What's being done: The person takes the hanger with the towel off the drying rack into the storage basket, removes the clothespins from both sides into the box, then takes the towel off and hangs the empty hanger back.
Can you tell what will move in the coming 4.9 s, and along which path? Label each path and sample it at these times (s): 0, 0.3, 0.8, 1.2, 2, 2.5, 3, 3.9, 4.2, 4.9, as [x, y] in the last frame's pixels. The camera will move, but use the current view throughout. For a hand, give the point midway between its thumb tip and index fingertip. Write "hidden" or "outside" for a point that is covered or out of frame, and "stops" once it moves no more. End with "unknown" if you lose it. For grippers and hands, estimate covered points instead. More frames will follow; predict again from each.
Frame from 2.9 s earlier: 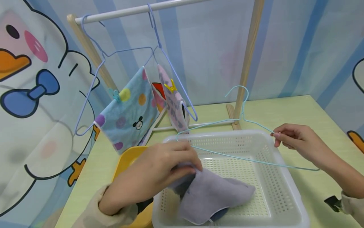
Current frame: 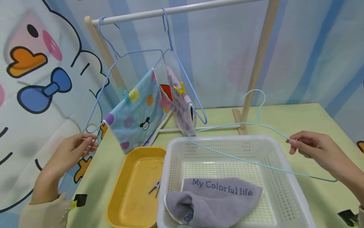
mint green wire hanger: [257, 144] [258, 143] [257, 144] [258, 144] [260, 144] [263, 135] [274, 111] [268, 49] [263, 58] [254, 66]
left hand: [103, 137] [96, 109] [104, 86] [107, 75] [119, 63] stops
right hand: [280, 140] [280, 140] [279, 141] [279, 140] [281, 140] [288, 134] [302, 114] [294, 52] [284, 59] [269, 72]

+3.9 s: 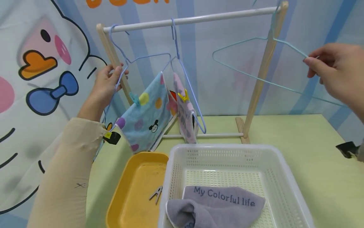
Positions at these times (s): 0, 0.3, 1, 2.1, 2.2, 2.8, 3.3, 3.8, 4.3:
mint green wire hanger: [273, 60] [268, 68] [259, 75] [258, 72] stops
blue wire hanger: [184, 84] [184, 84] [184, 84] [184, 84] [184, 84] [189, 78] [195, 68] [209, 68] [218, 59]
pink towel with gray letters: [186, 113] [186, 113] [186, 113] [186, 113] [186, 113] [190, 108] [193, 104] [203, 105] [211, 99]
yellow clothespin: [184, 96] [184, 96] [184, 96] [184, 96] [184, 96] [194, 92] [198, 85] [211, 86] [220, 78]
right hand: [298, 63] [288, 70] [273, 82] [192, 94] [190, 94] [199, 88] [207, 80] [222, 79] [233, 72]

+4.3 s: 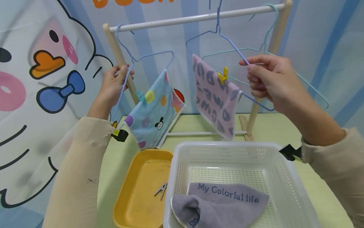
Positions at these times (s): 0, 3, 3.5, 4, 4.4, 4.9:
blue wire hanger: [222, 57] hidden hidden hidden [238, 160] [230, 158]
pink towel with gray letters: [215, 97] hidden hidden hidden [220, 184] [218, 189]
yellow clothespin: [224, 76] hidden hidden hidden [245, 179] [239, 173]
left hand: [132, 69] [153, 108] [164, 130] [166, 149] [169, 162] [171, 162]

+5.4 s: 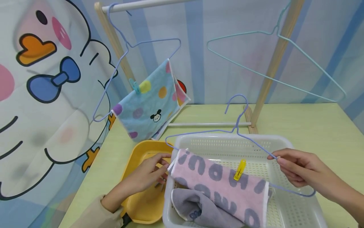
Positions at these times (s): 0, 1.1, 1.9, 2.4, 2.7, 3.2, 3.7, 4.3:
yellow clothespin: [240, 170] [242, 171] [241, 171] [243, 172] [244, 173] [247, 171] [248, 164] [229, 149]
right hand: [268, 155] [262, 156] [237, 161] [238, 164] [240, 164] [243, 163] [246, 157] [227, 150]

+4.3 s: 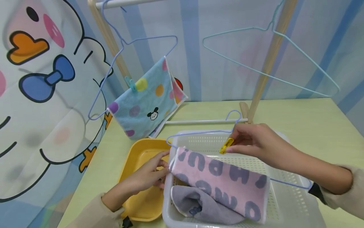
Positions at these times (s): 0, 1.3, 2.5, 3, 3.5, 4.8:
yellow clothespin: [227, 146] [169, 136] [156, 155] stops
right hand: [225, 147] [170, 137] [162, 142] [171, 141] [188, 138] [239, 132]

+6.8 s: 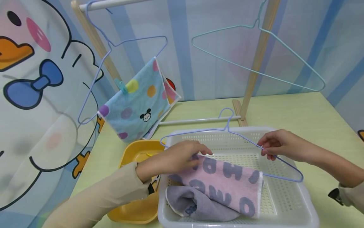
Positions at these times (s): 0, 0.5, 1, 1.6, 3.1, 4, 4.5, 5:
blue wire hanger: [228, 148] [227, 148] [226, 148] [225, 148] [224, 147] [231, 139] [233, 137] [236, 132]
pink towel with gray letters: [216, 181] [216, 181] [216, 180] [214, 178] [209, 159] [208, 164] [206, 170] hidden
left hand: [204, 154] [203, 157] [202, 156] [202, 151] [196, 130] unknown
right hand: [254, 147] [254, 148] [253, 147] [252, 145] [252, 142] [259, 134] [260, 132] [262, 129]

